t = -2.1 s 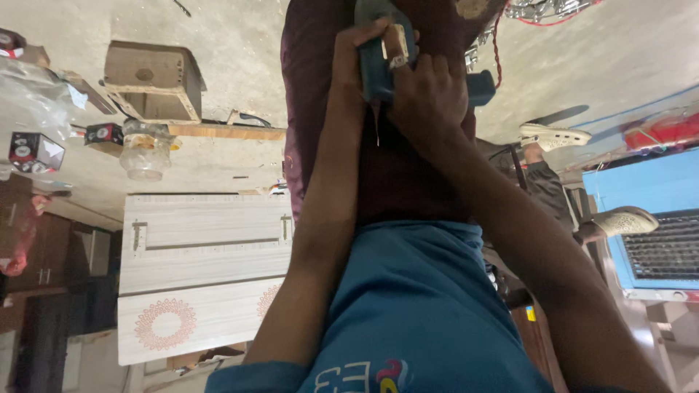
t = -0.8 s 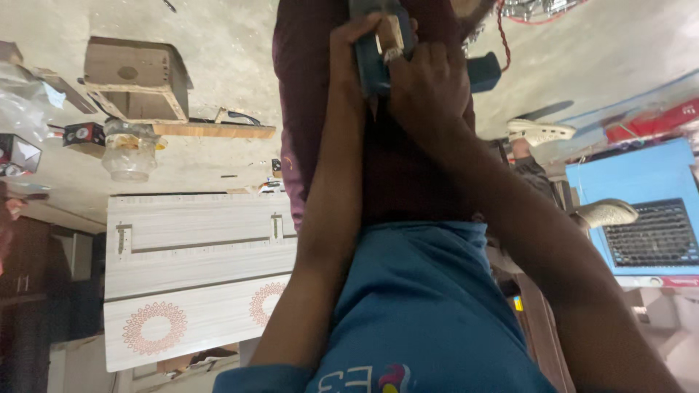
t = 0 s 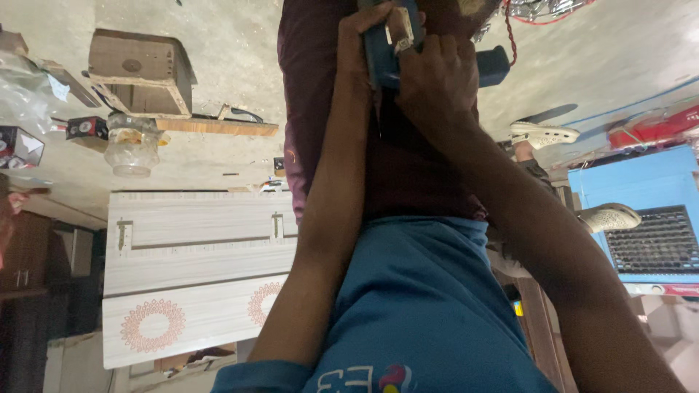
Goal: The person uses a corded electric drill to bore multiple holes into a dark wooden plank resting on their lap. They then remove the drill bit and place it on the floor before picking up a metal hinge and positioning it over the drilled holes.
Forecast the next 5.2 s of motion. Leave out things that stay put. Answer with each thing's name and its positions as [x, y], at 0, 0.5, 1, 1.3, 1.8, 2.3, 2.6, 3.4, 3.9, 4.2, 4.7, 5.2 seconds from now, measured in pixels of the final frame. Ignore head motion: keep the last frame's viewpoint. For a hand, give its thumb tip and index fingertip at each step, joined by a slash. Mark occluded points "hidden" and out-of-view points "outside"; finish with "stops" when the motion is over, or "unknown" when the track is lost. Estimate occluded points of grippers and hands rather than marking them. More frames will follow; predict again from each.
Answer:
blue corded electric drill: [391, 42] [390, 34] [391, 34] [390, 30] [396, 29] [402, 57] [400, 53] [400, 53] [392, 55] [388, 54] stops
left hand: [380, 7]/[404, 3] [376, 7]/[401, 7] outside/[416, 5] outside/[402, 0] outside outside outside outside [413, 32]/[413, 43] [395, 32]/[406, 38] [397, 33]/[399, 59] [386, 28]/[400, 33]
right hand: [408, 64]/[410, 40] [387, 73]/[412, 46] [400, 79]/[416, 50] [398, 67]/[417, 3] [407, 97]/[431, 20] [416, 112]/[435, 34] [414, 117]/[433, 28] [414, 112]/[431, 25] [392, 108]/[414, 78] [389, 103]/[412, 46] [395, 106]/[408, 74] [401, 99]/[404, 38]

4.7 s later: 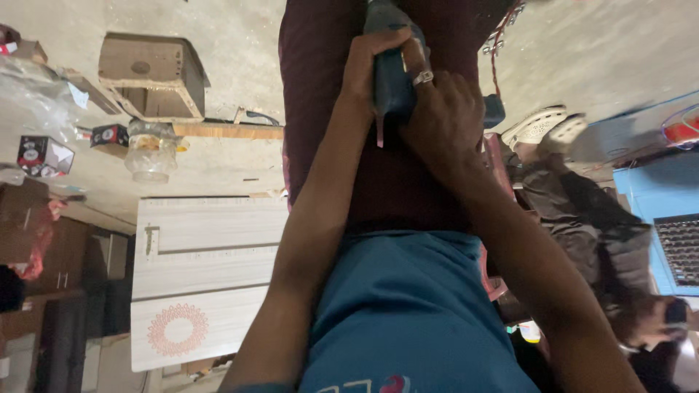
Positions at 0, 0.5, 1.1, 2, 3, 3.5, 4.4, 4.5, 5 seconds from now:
blue corded electric drill: [393, 60] [396, 55] [394, 55] [396, 51] [395, 50] [400, 44] [401, 20] [399, 27] [400, 19]
left hand: [404, 32]/[409, 58] [395, 26]/[412, 31] [392, 27]/[413, 27] [396, 20]/[411, 24] [383, 16]/[412, 10] [387, 13]/[419, 6] outside/[406, 11] [389, 8]/outside [388, 0]/outside
right hand: [406, 108]/[416, 75] [413, 101]/[413, 36] [402, 98]/[418, 79] [411, 95]/[417, 37] [414, 81]/[416, 58] [412, 72]/[421, 75] [420, 52]/[423, 50] [418, 56]/[422, 48] [419, 54]/[414, 26]

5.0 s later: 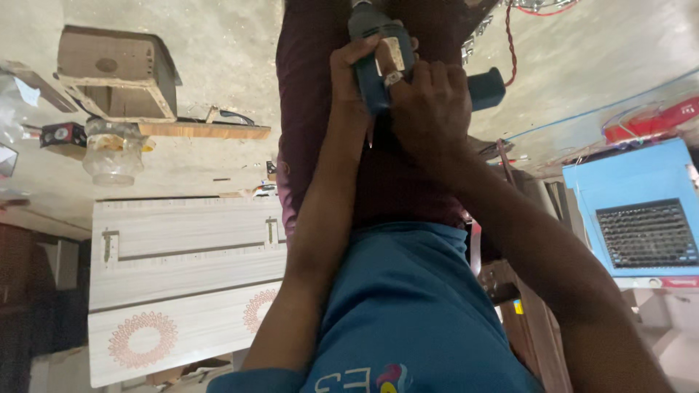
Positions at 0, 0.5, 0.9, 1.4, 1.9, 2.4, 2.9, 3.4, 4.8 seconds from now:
blue corded electric drill: [382, 60] [381, 58] [389, 59] [395, 53] [394, 54] [389, 63] [397, 103] [411, 123] [365, 72]
left hand: [371, 43]/[401, 29] [369, 38]/[397, 25] [378, 32]/[413, 34] [402, 35]/[414, 28] [389, 28]/[411, 23] [376, 43]/[409, 43] [379, 18]/[410, 29] [409, 42]/[416, 15] outside
right hand: [401, 94]/[396, 69] [403, 92]/[404, 81] [407, 98]/[409, 66] [405, 107]/[415, 43] [408, 91]/[412, 57] [389, 104]/[407, 88] [417, 166]/[428, 113] [429, 165]/[459, 130] [395, 109]/[413, 86]

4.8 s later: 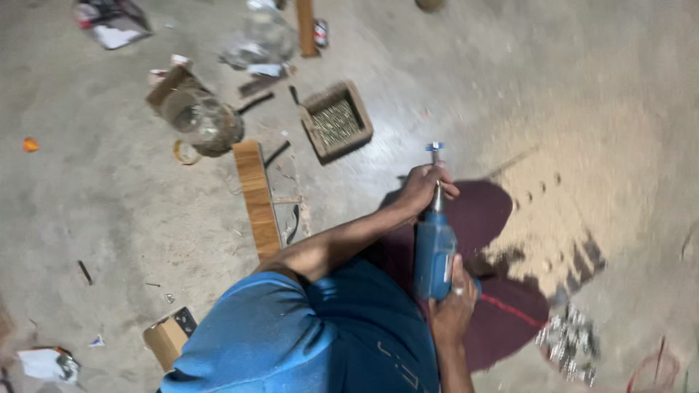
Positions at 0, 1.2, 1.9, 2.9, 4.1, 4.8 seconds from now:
blue corded electric drill: [436, 251] [416, 267] [475, 252] [465, 287] [455, 283] [448, 283]
thin black twist drill bit: [366, 189] [366, 189] hidden [489, 206] hidden hidden
left hand: [440, 163]/[447, 179] outside [405, 129]/[403, 123] [492, 221]/[506, 202] [489, 205]/[478, 206] [486, 195]/[467, 202]
right hand: [433, 286]/[460, 259] [420, 304]/[428, 267] [468, 285]/[494, 271] [452, 308]/[483, 311] [444, 335]/[491, 318] [440, 323]/[482, 310]

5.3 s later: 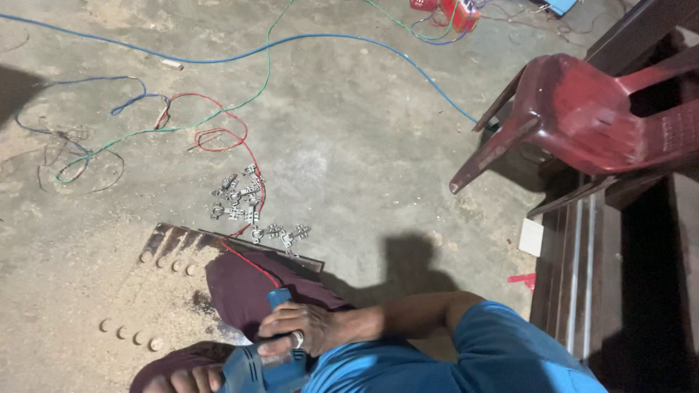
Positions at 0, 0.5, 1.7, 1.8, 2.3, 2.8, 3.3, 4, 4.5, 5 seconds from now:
blue corded electric drill: [262, 369] [255, 361] [249, 355] [246, 358] [231, 349] [232, 353] [238, 352] [235, 353] [287, 214] [604, 49]
thin black twist drill bit: hidden hidden [160, 362] [160, 358] [155, 335] [167, 334] [160, 336] [122, 354] [246, 232] [312, 167]
left hand: [206, 363]/[188, 362] [207, 375]/[190, 370] [208, 345]/[214, 359] [204, 346]/[209, 362] [195, 338]/[202, 351] [116, 365]/[190, 347] [197, 342]/[198, 353] [200, 334]/[199, 347] [231, 325]/[227, 288] [224, 273]/[228, 269]
right hand: [272, 349]/[255, 352] [268, 345]/[255, 354] [269, 332]/[256, 333] [269, 328]/[257, 330] [262, 323]/[251, 321] [265, 330]/[252, 321] [266, 334]/[251, 320] [266, 333]/[254, 327] [308, 279]/[309, 239] [543, 56]/[629, 10]

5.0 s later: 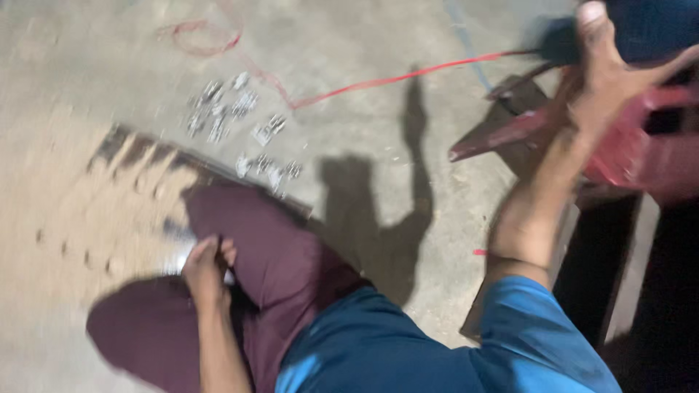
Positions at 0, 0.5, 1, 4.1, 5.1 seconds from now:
blue corded electric drill: [644, 27] [373, 138] [379, 147] stops
thin black twist drill bit: [313, 137] [353, 101] [389, 123] stops
small bunch of metal hinges: [269, 169] [269, 169] [306, 125] [205, 176] [152, 269]
large bunch of metal hinges: [222, 107] [222, 107] [222, 107] [222, 107] [249, 126]
left hand: [214, 242]/[218, 238] [259, 218]/[254, 215] [287, 138]/[281, 127] [189, 167]/[188, 169] unknown
right hand: [587, 27]/outside [388, 166]/[384, 132] [336, 160]/[346, 155] [199, 145]/[197, 150] [261, 136]/[268, 117]

